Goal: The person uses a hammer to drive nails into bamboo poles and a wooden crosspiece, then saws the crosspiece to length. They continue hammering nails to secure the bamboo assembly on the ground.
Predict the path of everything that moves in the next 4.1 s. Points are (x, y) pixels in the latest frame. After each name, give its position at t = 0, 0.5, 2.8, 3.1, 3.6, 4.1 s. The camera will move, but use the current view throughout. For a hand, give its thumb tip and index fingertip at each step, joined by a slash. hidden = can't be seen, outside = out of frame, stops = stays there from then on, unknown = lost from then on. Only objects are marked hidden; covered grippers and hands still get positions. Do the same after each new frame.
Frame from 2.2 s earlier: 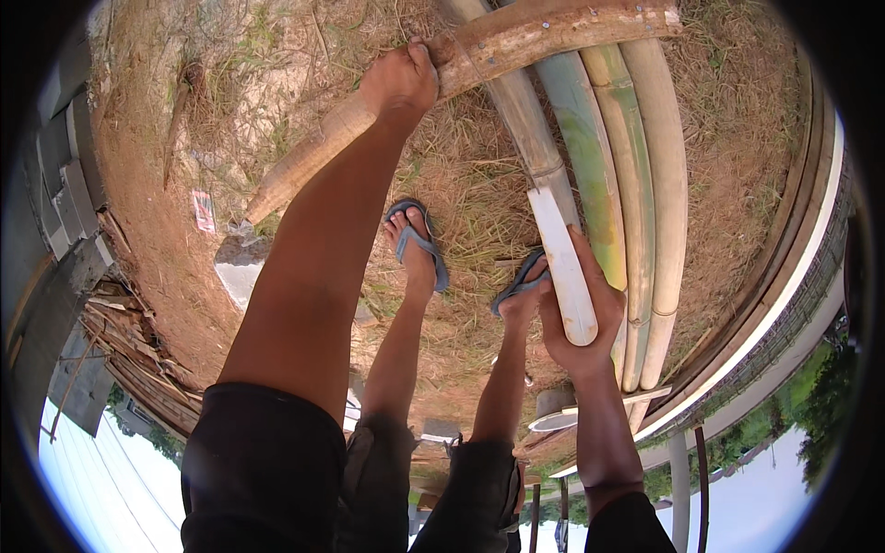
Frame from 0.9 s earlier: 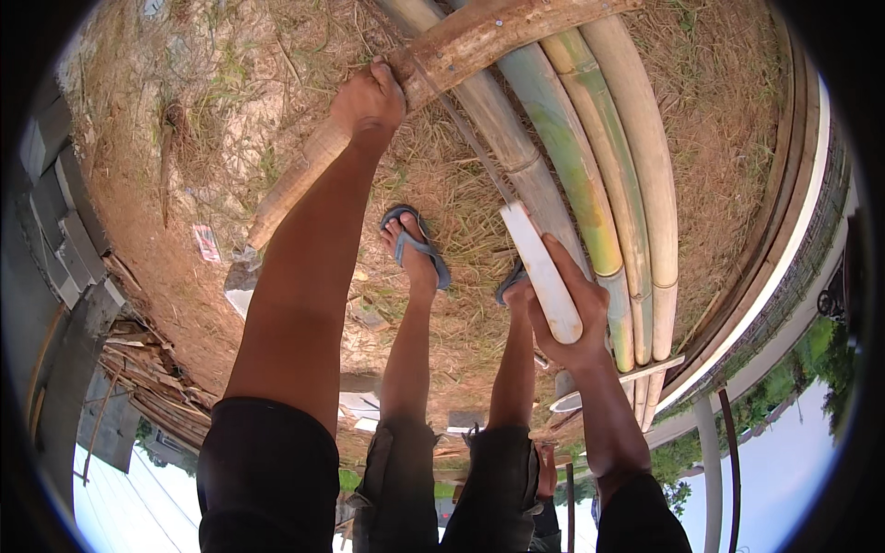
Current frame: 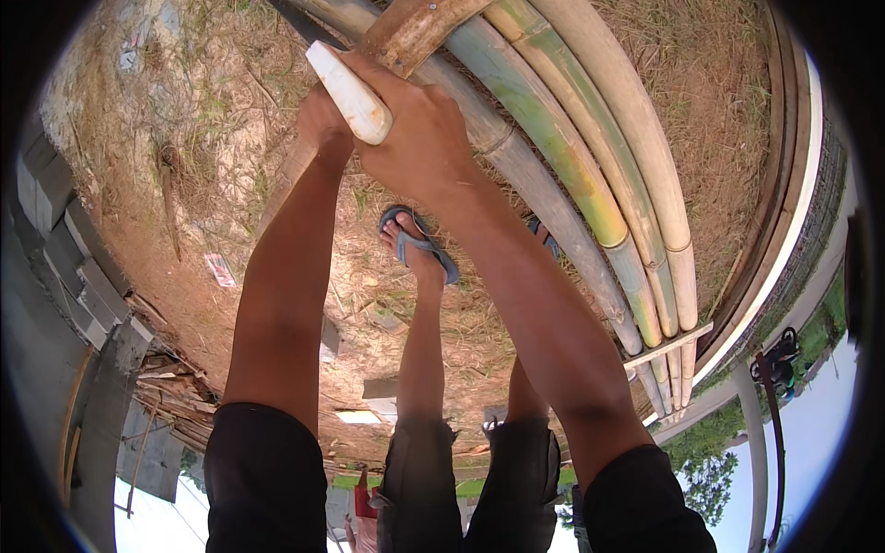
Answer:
hand saw with white handle: (312, 46) (322, 60) (481, 215) (480, 178) (568, 272) (523, 216)
long wooden plank piece: (295, 163) (293, 165) hidden (308, 124) (292, 181) (294, 191)
right hand: (373, 142)/(351, 72) (402, 175)/(377, 96) (442, 256)/(430, 212) (477, 271)/(463, 203) (585, 336)/(595, 283) (557, 297)/(564, 237)

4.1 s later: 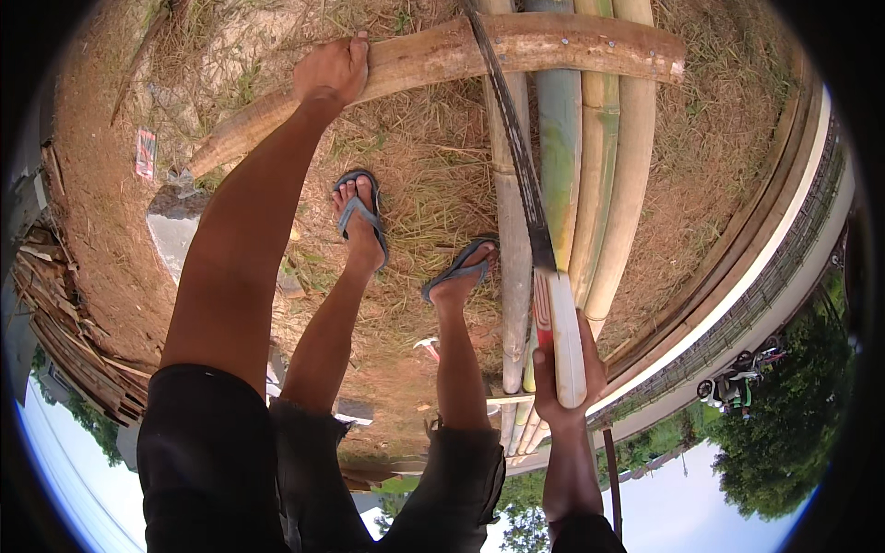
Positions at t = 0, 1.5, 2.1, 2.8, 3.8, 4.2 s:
hand saw with white handle: (541, 249) (530, 171) (507, 139) (629, 483) hidden hidden
long wooden plank piece: (288, 105) (270, 93) (275, 83) (82, 237) stops
left hand: (357, 35)/(346, 57) (333, 33)/(325, 42) (340, 29)/(325, 44) (169, 146)/(139, 46) (157, 396)/(172, 381) unknown
right hand: (540, 329)/(569, 282) (532, 276)/(560, 236) (513, 255)/(543, 213) (589, 533)/(631, 513) (597, 542)/(596, 525) unknown

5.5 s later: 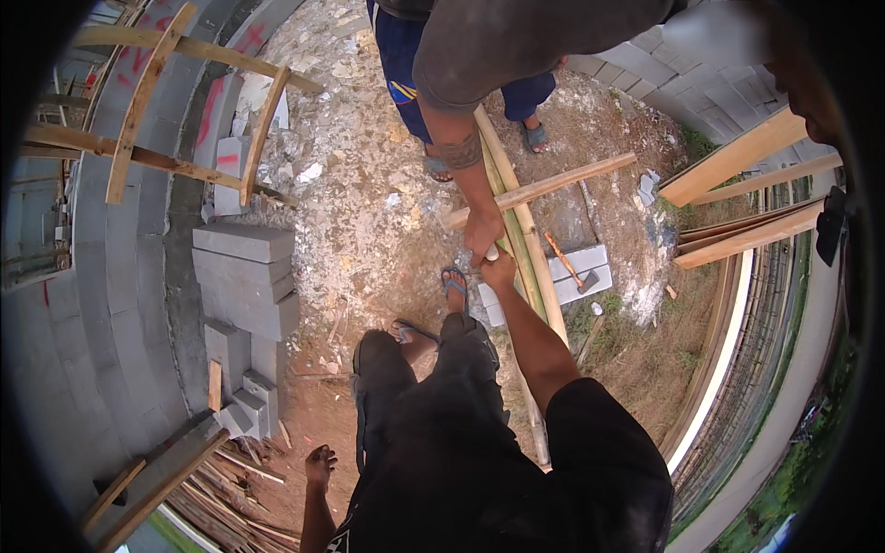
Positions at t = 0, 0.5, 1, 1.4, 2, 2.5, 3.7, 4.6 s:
hand saw with white handle: (491, 252) (496, 248) (488, 237) (507, 199) (542, 189) hidden hidden hidden
left hand: (323, 446)/(326, 446) (317, 443)/(319, 442) (318, 446)/(321, 446) (322, 435)/(325, 433) (370, 442)/(375, 441) (415, 453)/(420, 449) (431, 504)/(434, 496) outside
right hand: (479, 258)/(487, 250) (489, 258)/(491, 250) (497, 263)/(497, 261) (514, 224)/(521, 221) (539, 179)/(541, 182) (419, 251)/(420, 244) (297, 481)/(295, 475) (323, 503)/(324, 495)

